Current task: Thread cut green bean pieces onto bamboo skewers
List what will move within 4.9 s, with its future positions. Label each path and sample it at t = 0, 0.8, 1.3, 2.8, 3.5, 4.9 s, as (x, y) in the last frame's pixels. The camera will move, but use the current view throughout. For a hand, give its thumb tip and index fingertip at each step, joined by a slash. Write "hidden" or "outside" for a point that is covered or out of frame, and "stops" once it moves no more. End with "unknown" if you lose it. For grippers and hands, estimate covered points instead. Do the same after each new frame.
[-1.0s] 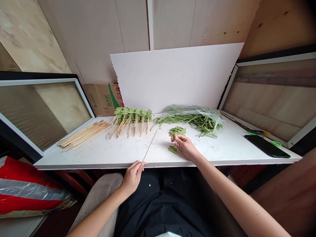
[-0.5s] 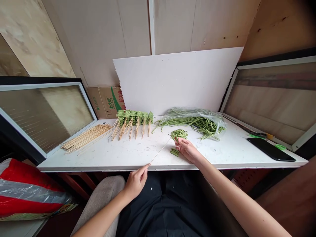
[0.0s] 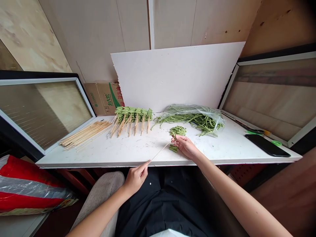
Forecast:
bamboo skewer: (160, 152) (161, 151) (164, 141) stops
cut green bean piece: (175, 140) (175, 139) (183, 133) (176, 137) (167, 139) (167, 139)
cut green bean piece: (174, 147) (174, 147) (174, 147) (174, 147) (174, 147) (182, 136)
left hand: (146, 168)/(150, 160) (146, 167)/(151, 159) (149, 147)/(152, 147) stops
right hand: (177, 136)/(174, 139) (177, 136)/(175, 139) (185, 129)/(182, 131) (176, 134)/(175, 135) (169, 139)/(168, 142) (184, 133)/(180, 133)

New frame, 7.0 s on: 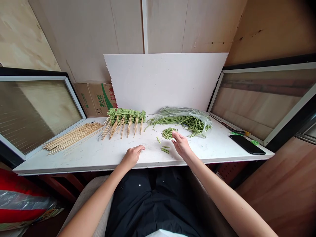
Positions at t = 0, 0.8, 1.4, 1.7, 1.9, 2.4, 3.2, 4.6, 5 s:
cut green bean piece: (173, 135) (166, 136) (160, 139) stops
cut green bean piece: (166, 147) (166, 147) (166, 147) (166, 147) (166, 147) (170, 138) (173, 136) stops
right hand: (173, 132)/(171, 133) (165, 136)/(165, 137) (161, 139)/(161, 141) (160, 142)/(161, 145) (164, 144)/(166, 143) (170, 137)/(169, 138) (176, 133)/(172, 134) (172, 132)/(171, 132) (172, 133)/(172, 133)

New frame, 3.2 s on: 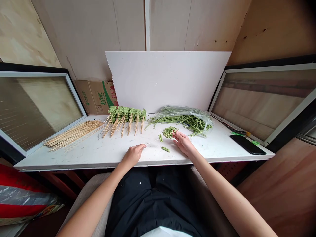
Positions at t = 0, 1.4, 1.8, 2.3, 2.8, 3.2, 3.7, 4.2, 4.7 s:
cut green bean piece: (174, 135) (174, 133) (174, 133) (164, 140) (162, 136) stops
cut green bean piece: (165, 149) (165, 149) (165, 149) (165, 149) (165, 149) (165, 148) (171, 136) (174, 135) (174, 135)
right hand: (177, 132)/(173, 133) (174, 131)/(173, 131) (174, 132)/(173, 132) (166, 138)/(166, 139) (165, 137)/(164, 139) (165, 151)/(166, 149) (169, 137)/(169, 136) (177, 133)/(173, 133) (177, 133)/(174, 134)

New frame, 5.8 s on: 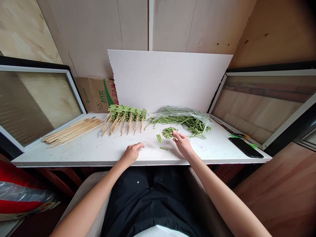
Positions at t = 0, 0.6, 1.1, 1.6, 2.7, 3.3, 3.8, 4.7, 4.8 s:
cut green bean piece: (173, 134) (163, 138) (162, 135) (162, 134) (163, 138) stops
cut green bean piece: (164, 149) (164, 149) (163, 148) (168, 138) (175, 135) stops
right hand: (174, 132)/(172, 132) (163, 138)/(163, 139) (163, 150)/(163, 148) (168, 138)/(168, 139) (176, 133)/(175, 134) stops

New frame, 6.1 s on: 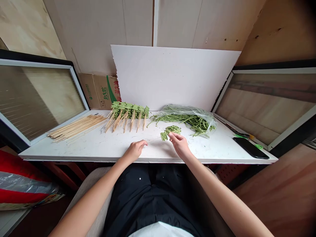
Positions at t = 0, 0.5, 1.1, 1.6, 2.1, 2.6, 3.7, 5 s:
bamboo skewer: (158, 139) (157, 138) (153, 136) (144, 140) (143, 146) (142, 145) (121, 146) (121, 146)
cut green bean piece: (161, 137) (161, 136) (157, 133) (150, 138) (150, 146) (150, 145) hidden hidden
cut green bean piece: (163, 136) (162, 135) (159, 132) (151, 138) (152, 146) (151, 145) hidden hidden
cut green bean piece: (164, 136) (164, 135) (160, 132) (153, 137) (153, 145) (152, 145) hidden hidden
cut green bean piece: (165, 136) (165, 134) (162, 131) (154, 137) (154, 145) (153, 145) hidden hidden
cut green bean piece: (168, 135) (167, 134) (163, 131) (155, 136) (155, 145) (155, 144) hidden hidden
long green bean: hidden hidden hidden hidden (191, 117) (177, 101) (155, 132) (134, 141)
left hand: (144, 144)/(148, 146) (144, 143)/(147, 145) (142, 142)/(144, 144) (134, 142)/(134, 146) (133, 146)/(133, 150) (132, 146)/(133, 150) (153, 130)/(158, 128) (151, 138)/(154, 141)
right hand: (169, 134)/(169, 135) (168, 135)/(167, 137) (173, 131)/(168, 135) (190, 124)/(188, 121) (191, 118)/(189, 118) (177, 100)/(176, 100) (150, 132)/(151, 133) (154, 134)/(152, 139)

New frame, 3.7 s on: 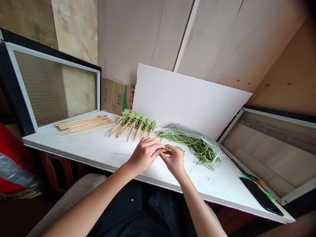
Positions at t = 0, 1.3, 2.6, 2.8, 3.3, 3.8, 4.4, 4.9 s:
long green bean: (163, 151) (141, 155) (152, 155) (155, 152) (154, 155) (151, 157) (146, 158) (146, 155)
cut green bean piece: hidden hidden hidden hidden hidden hidden (170, 157) (164, 162)
left hand: (162, 149)/(167, 148) (158, 156)/(161, 161) (158, 157)/(162, 150) (159, 155)/(160, 151) (157, 155)/(159, 157) (156, 157)/(157, 165) (157, 157)/(155, 159) (157, 157)/(155, 157)
right hand: (158, 150)/(158, 150) (163, 154)/(160, 158) (159, 156)/(159, 155) (166, 152)/(165, 152) (161, 155)/(160, 155) (160, 160)/(161, 161) (169, 152)/(168, 152) (161, 158)/(164, 163)

